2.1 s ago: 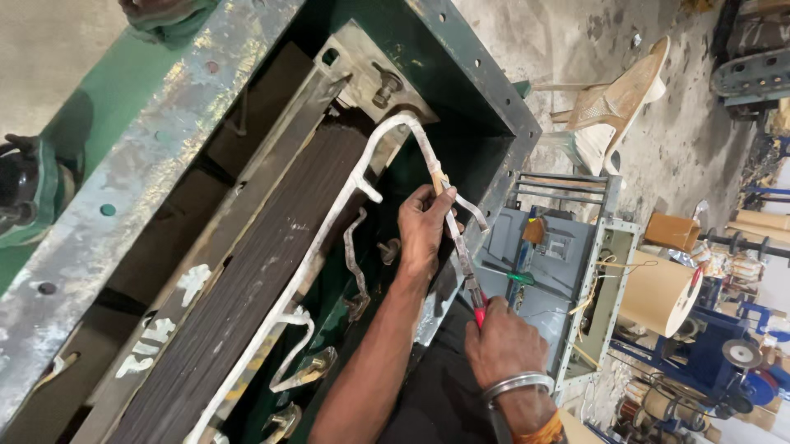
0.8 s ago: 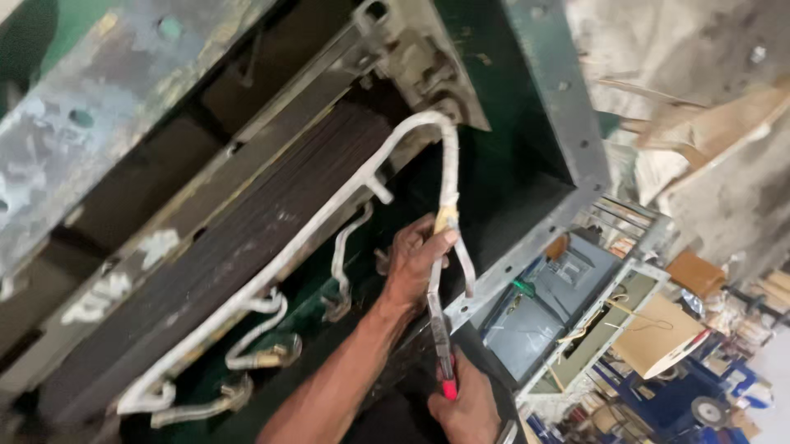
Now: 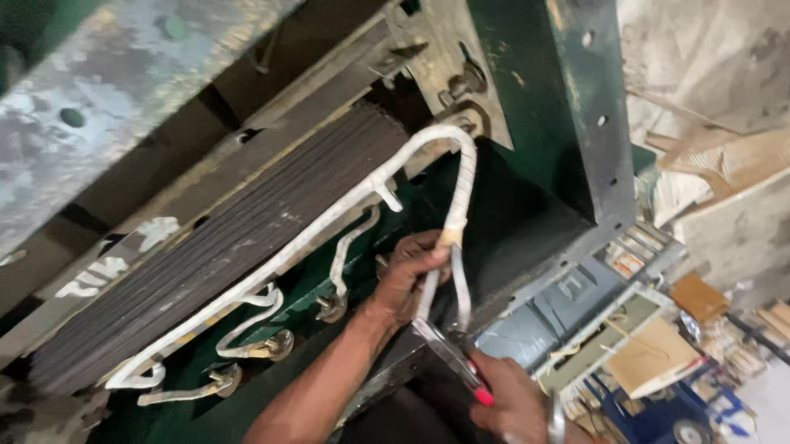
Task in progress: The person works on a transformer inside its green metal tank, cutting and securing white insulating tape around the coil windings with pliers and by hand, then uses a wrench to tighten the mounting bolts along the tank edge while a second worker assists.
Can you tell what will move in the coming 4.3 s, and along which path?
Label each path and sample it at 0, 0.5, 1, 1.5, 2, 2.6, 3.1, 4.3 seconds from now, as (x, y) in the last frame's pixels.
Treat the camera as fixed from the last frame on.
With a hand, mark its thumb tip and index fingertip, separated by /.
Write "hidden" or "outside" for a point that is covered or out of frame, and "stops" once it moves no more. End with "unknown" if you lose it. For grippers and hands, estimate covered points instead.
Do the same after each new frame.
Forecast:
red-handled pliers: (470, 380) (490, 375) (467, 364) (467, 349) (475, 335) (484, 320) (475, 297) (512, 333)
left hand: (443, 252)/(455, 252) (447, 231)/(450, 255) (424, 214)/(442, 241) (414, 207)/(443, 232) (410, 217)/(439, 238) (383, 227)/(430, 251) (385, 216)/(421, 237) (395, 189)/(411, 235)
right hand: (474, 411)/(461, 371) (499, 416)/(468, 354) (439, 375)/(433, 358) (456, 381)/(448, 360) (489, 362)/(490, 354) (511, 342)/(519, 329) (507, 310)/(521, 302) (492, 322)/(503, 309)

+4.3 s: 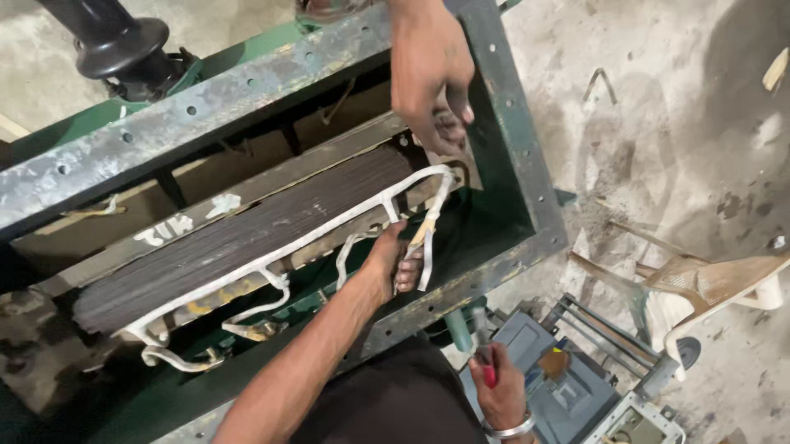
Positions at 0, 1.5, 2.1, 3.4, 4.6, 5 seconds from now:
red-handled pliers: (486, 358) (296, 179) stops
left hand: (402, 220)/(409, 254) (342, 244)/(347, 248) (329, 272)/(326, 261) (320, 257)/(312, 250) (292, 248)/(282, 240) (282, 245)/(277, 239)
right hand: (472, 359)/(483, 349) (526, 317)/(537, 297) (498, 321)/(510, 295) (485, 303)/(502, 266) (480, 306)/(494, 269) (484, 306)/(492, 271)

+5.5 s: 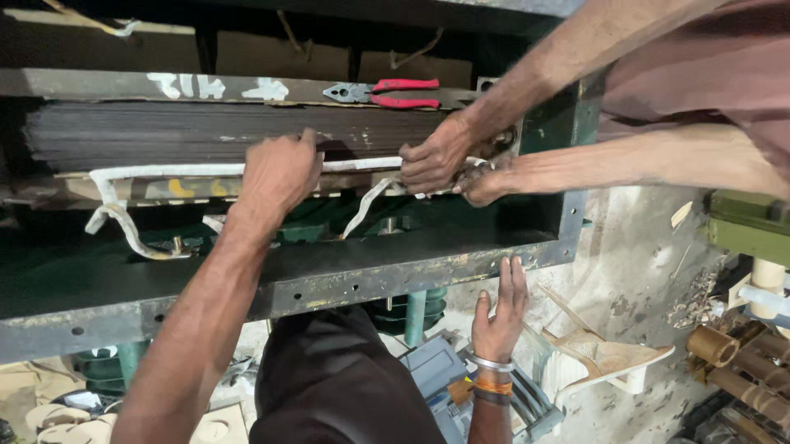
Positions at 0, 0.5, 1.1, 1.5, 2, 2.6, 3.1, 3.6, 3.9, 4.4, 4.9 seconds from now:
left hand: (313, 154)/(302, 146) (316, 155)/(303, 146) (312, 161)/(309, 151) (329, 169)/(320, 159) (333, 181)/(326, 169) (321, 175)/(320, 169) (325, 185)/(324, 175) (343, 193)/(342, 181) (348, 196)/(345, 190) stops
right hand: (484, 294)/(506, 258) (485, 294)/(506, 262) (488, 296)/(510, 264) (490, 294)/(513, 264) (493, 295)/(516, 266) (501, 298)/(520, 268) (502, 304)/(521, 270) stops

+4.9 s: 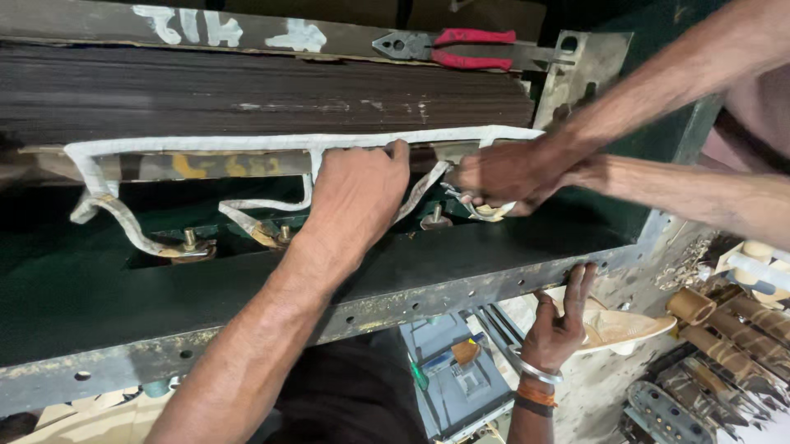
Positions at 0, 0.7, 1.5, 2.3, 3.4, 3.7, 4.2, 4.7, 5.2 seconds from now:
left hand: (389, 173)/(387, 159) (391, 176)/(389, 159) (389, 179)/(388, 161) (71, 285)/(45, 252) (72, 256)/(56, 261) (87, 257)/(61, 254) (3, 271)/outside outside (10, 254)/outside
right hand: (548, 298)/(579, 264) (547, 301)/(581, 266) (545, 300)/(580, 272) (497, 231)/(490, 217) (476, 200)/(471, 202) (494, 210)/(488, 213) (458, 181)/(460, 185) (541, 153)/(486, 168) (457, 260)/(456, 244)

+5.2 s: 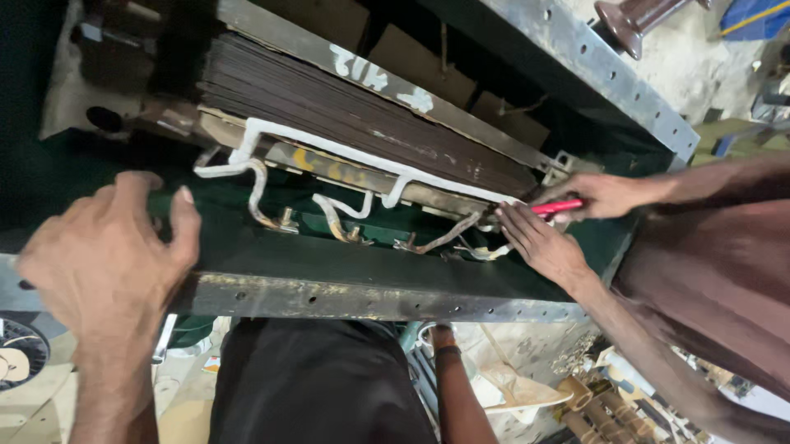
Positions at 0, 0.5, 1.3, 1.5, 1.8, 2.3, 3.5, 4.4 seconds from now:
left hand: (175, 192)/(144, 201) (151, 205)/(126, 208) (126, 203)/(104, 207) (129, 213)/(119, 224) (135, 208)/(118, 215) (151, 213)/(129, 215) (148, 194)/(123, 201) (323, 289)/(312, 266)
right hand: (439, 300)/(439, 287) (415, 317)/(418, 317) (405, 309)/(407, 309) (405, 309)/(408, 308) (405, 310)/(408, 309) (406, 311)/(411, 309) (407, 311)/(416, 305) (386, 258)/(409, 244)

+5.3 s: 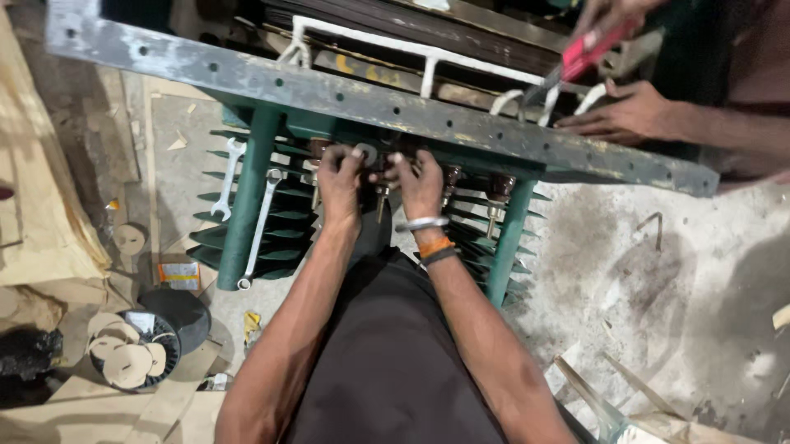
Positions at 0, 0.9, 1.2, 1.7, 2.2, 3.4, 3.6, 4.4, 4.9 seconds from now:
small brass nut and washer: (365, 154) (376, 214) (379, 232) (435, 202) (479, 180) (477, 174) (476, 172) (466, 165) (465, 195)
left hand: (363, 135)/(360, 138) (353, 186)/(350, 171) (378, 240)/(373, 220) (459, 218)/(453, 213) (294, 83)/(289, 88) (301, 85)/(298, 92) (301, 81)/(298, 88) (418, 155)/(414, 167) (473, 193)/(467, 214)
right hand: (394, 146)/(397, 149) (437, 220)/(433, 212) (440, 225)/(430, 217) (451, 209)/(453, 181) (484, 187)/(480, 169) (474, 174)/(479, 168) (474, 171)/(478, 166) (466, 170)/(469, 159) (473, 202)/(472, 188)

